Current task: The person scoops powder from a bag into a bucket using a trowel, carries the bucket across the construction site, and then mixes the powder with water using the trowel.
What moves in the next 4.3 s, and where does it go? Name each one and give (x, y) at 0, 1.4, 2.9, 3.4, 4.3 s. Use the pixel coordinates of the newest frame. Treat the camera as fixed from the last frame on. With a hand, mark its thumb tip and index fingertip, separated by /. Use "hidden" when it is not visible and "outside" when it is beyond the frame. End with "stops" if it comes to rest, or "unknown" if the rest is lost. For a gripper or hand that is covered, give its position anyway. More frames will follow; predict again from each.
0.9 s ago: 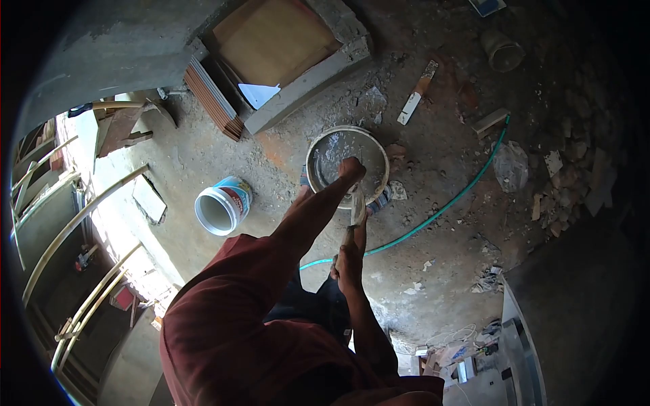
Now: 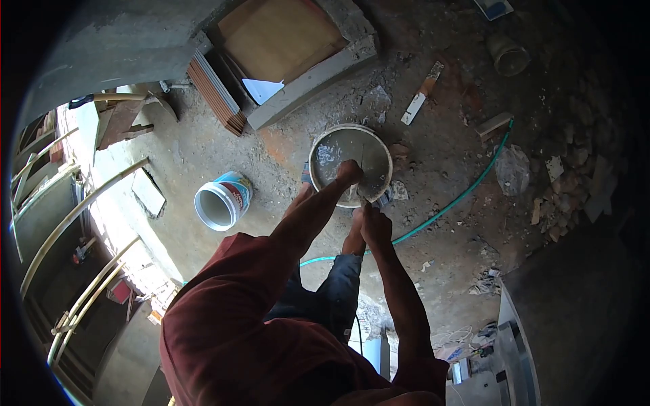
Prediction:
wooden-handled trowel: (362, 200) (360, 213) (350, 210) (372, 225) (406, 237)
right hand: (368, 214)/(371, 204) (368, 254)/(374, 242) (355, 216)/(350, 214) (368, 251)/(364, 248) (407, 270)/(402, 267)

